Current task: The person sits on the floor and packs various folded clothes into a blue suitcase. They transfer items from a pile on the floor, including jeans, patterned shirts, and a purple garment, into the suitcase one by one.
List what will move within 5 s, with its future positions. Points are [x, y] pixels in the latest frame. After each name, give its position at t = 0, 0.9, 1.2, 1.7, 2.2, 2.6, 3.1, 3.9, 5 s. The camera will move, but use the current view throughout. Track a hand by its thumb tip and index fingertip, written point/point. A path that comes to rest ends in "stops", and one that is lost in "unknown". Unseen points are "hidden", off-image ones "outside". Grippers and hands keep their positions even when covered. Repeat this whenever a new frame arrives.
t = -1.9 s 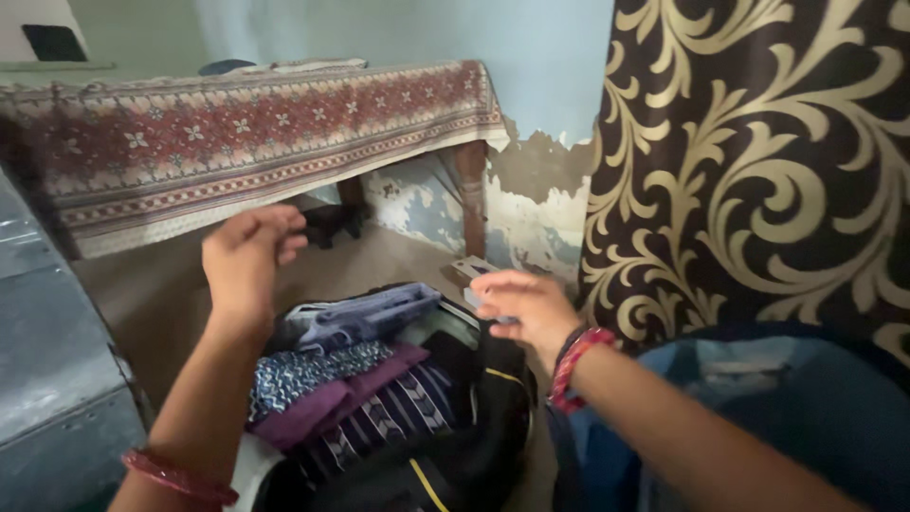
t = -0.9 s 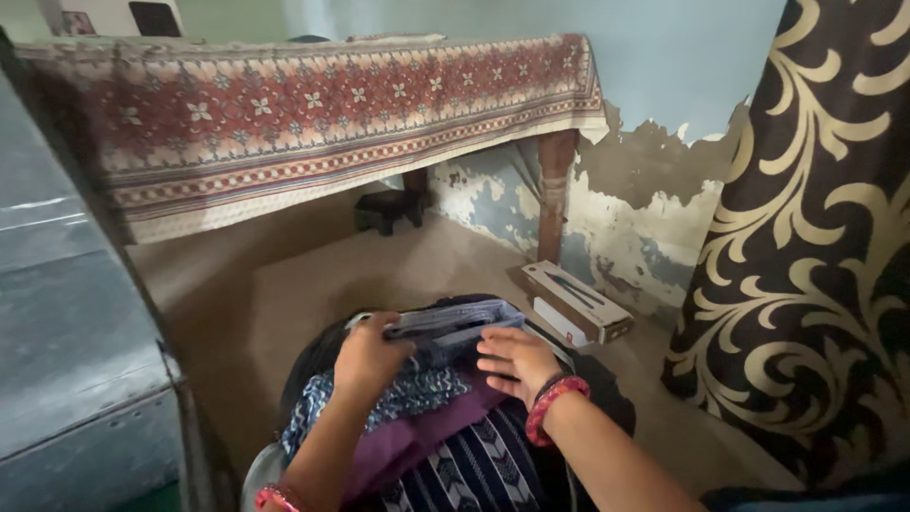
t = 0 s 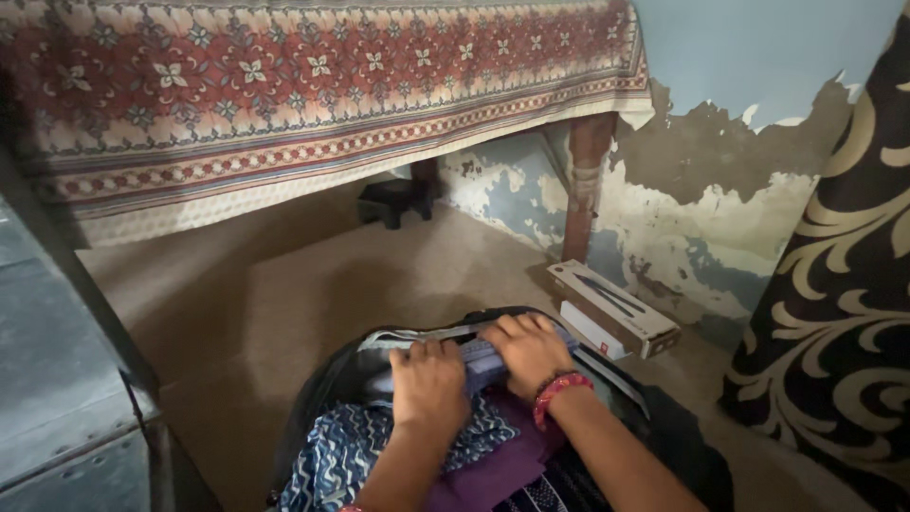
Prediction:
folded blue jeans: [476, 358] [501, 341] [561, 468] [513, 510] outside [582, 488] outside outside outside
left hand: [454, 389]/[446, 353] [469, 339]/[460, 275] [517, 484]/[491, 355] [460, 471]/[437, 430] outside [483, 478]/[452, 447] outside outside outside
right hand: [511, 373]/[483, 338] [593, 314]/[716, 201] [784, 378]/[764, 248] [579, 443]/[593, 406] [590, 495]/[614, 461] [705, 465]/[693, 435] outside unknown

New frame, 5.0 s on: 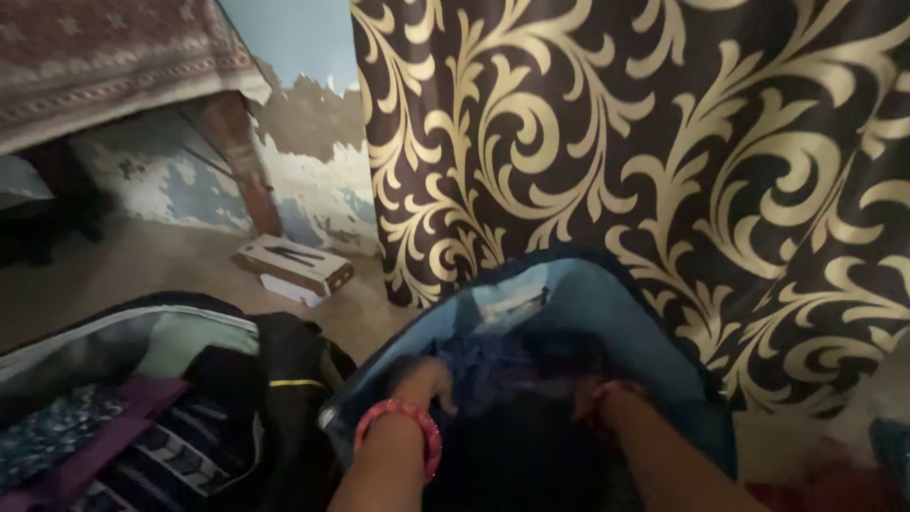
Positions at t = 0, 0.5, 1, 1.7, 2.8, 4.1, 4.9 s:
folded blue jeans: [515, 398] [506, 430] [496, 467] [473, 453] [481, 439] [483, 431] [496, 500]
blue soft suitcase bag: [540, 391] [540, 391] [540, 391] [540, 391] [534, 463] [543, 442] [539, 433]
left hand: [450, 415]/[424, 398] [451, 435]/[432, 414] [443, 437]/[432, 414] [429, 410]/[429, 384] outside outside [568, 488]/[542, 470]
right hand: [577, 422]/[590, 406] [562, 424]/[573, 413] [562, 431]/[570, 418] [500, 421]/[488, 397] outside/[438, 490] outside/[419, 497] [461, 423]/[472, 448]

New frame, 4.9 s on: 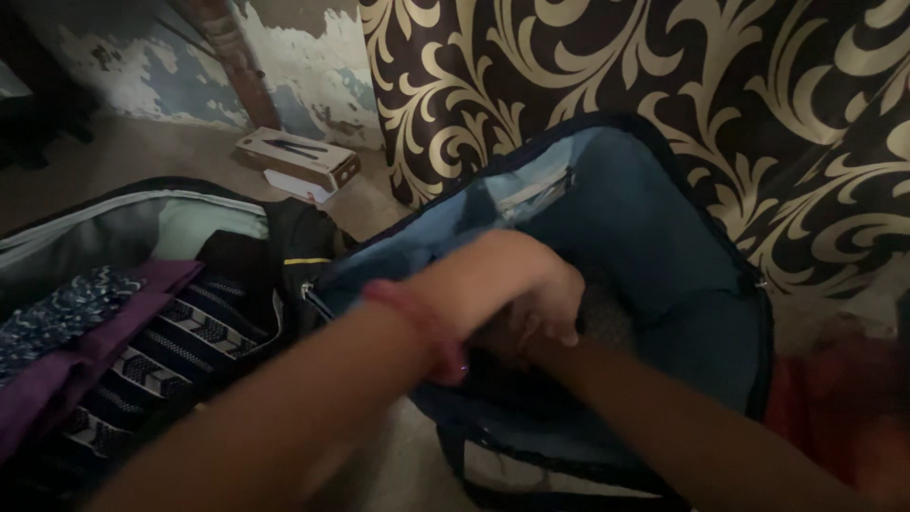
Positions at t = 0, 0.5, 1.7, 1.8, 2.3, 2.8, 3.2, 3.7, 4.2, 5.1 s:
folded blue jeans: [498, 363] [488, 327] [483, 335] [483, 333] [493, 343] [488, 330] stops
blue soft suitcase bag: [569, 306] [569, 306] [569, 306] [569, 306] [569, 306] [569, 306] [569, 306] [527, 302] [508, 265] [530, 254]
left hand: [567, 344]/[542, 332] [438, 321]/[433, 314] [448, 306]/[457, 271] [446, 311]/[455, 281] [439, 338]/[442, 325] [488, 307]/[492, 283] [400, 280]/[403, 263] [330, 309]/[347, 248] [319, 217]/[331, 171] [383, 203]/[375, 161]
right hand: [464, 298]/[476, 323] [515, 275]/[529, 270] [496, 306]/[493, 280] [492, 295]/[487, 268] [517, 300]/[514, 286] [522, 290]/[514, 270] [638, 222]/[633, 214] [721, 213]/[684, 164] [682, 128]/[645, 118] [599, 122]/[595, 98]

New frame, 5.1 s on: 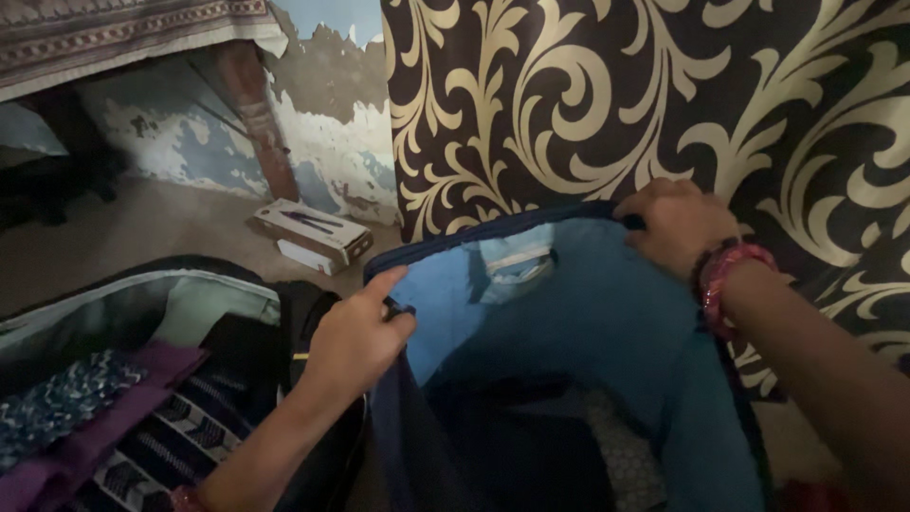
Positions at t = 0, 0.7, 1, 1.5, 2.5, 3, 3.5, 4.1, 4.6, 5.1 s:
folded blue jeans: [512, 448] [512, 448] [512, 448] [513, 462] [521, 488] [527, 483] [511, 475] [521, 469] [514, 457] [499, 450]
blue soft suitcase bag: [555, 370] [571, 408] [567, 400] [566, 397] [563, 415] stops
left hand: [408, 318]/[401, 270] [419, 350]/[418, 297] [415, 357]/[420, 304] [420, 359]/[424, 308] [563, 374]/[547, 374] [478, 379]/[470, 370] [431, 421]/[406, 385] [433, 375]/[430, 371] [453, 400]/[455, 386] [453, 425]/[448, 413]
right hand: [628, 242]/[622, 217] [508, 363]/[497, 355] [503, 393]/[500, 384] [497, 419]/[500, 399] [499, 396]/[507, 348] [553, 406]/[563, 372] [563, 420]/[567, 396] [558, 398]/[557, 384] [558, 377]/[558, 360] [526, 395]/[534, 400]

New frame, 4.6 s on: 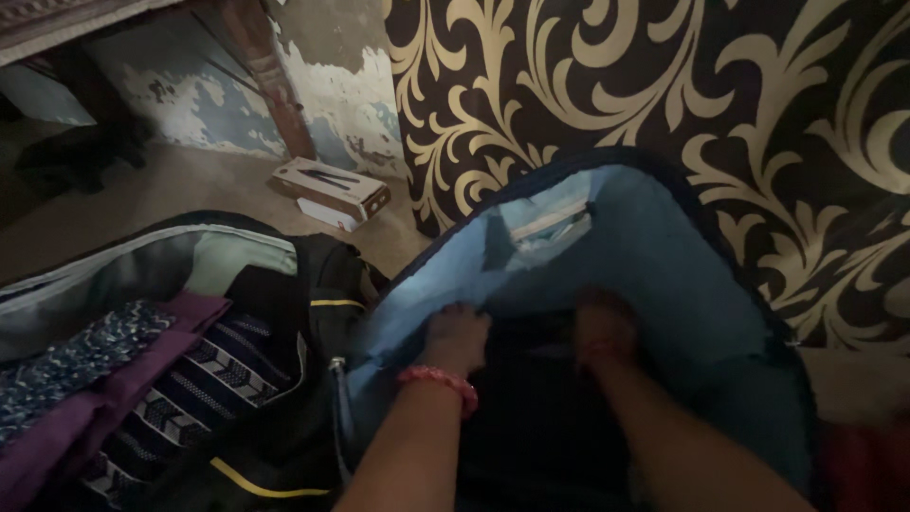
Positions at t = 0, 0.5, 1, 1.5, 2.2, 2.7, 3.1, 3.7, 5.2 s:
folded blue jeans: [533, 398] [521, 395] [512, 425] [509, 412] [497, 435] [497, 435] [497, 435] hidden hidden
blue and white zigzag garment: [78, 358] [78, 358] [78, 358] [78, 358] [78, 358] [78, 358] [78, 358] [78, 358] outside
left hand: [475, 347]/[477, 334] [477, 372]/[472, 361] [482, 376]/[471, 363] [489, 410]/[473, 393] [542, 347]/[527, 321] [475, 266]/[479, 245] [212, 202]/[243, 181] [53, 366]/[42, 304] outside
right hand: [583, 325]/[583, 309] [550, 343]/[558, 348] [529, 366]/[536, 366] [533, 407]/[537, 400] [568, 351]/[562, 339] [474, 260]/[473, 234] [244, 200]/[258, 182] [91, 318]/[108, 294] [152, 298]/[153, 350]

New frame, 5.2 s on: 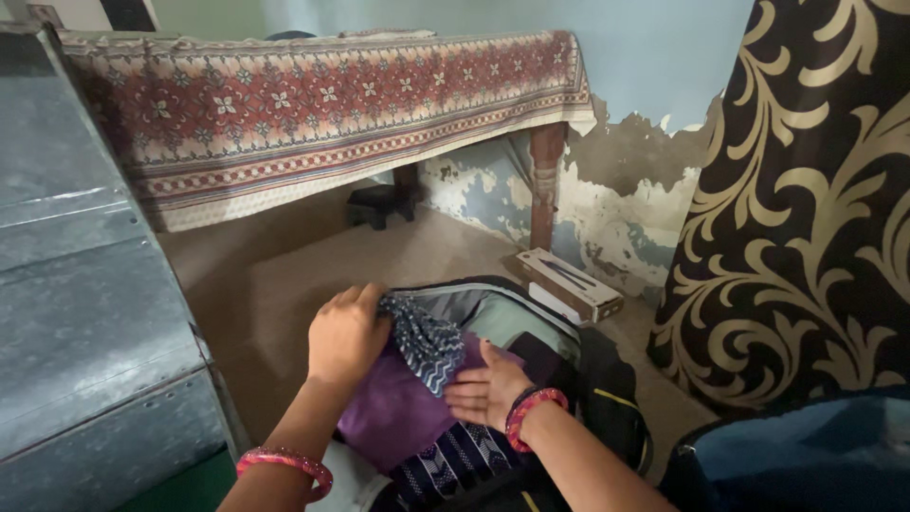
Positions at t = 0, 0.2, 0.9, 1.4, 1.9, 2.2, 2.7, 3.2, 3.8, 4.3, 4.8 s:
blue and white zigzag garment: [424, 341] [428, 339] [502, 309] [590, 315] [622, 336] [700, 356] outside outside outside outside outside
left hand: [381, 317]/[381, 296] [390, 312]/[390, 292] [478, 292]/[490, 248] [505, 270]/[518, 287] [546, 283]/[579, 294] [682, 345]/[660, 260] outside outside outside/[875, 499] outside outside
right hand: [487, 340]/[459, 379] [493, 331]/[458, 369] [544, 260]/[524, 257] [630, 260]/[598, 263] [735, 275]/[709, 257] [829, 329]/[809, 274] outside outside outside outside outside

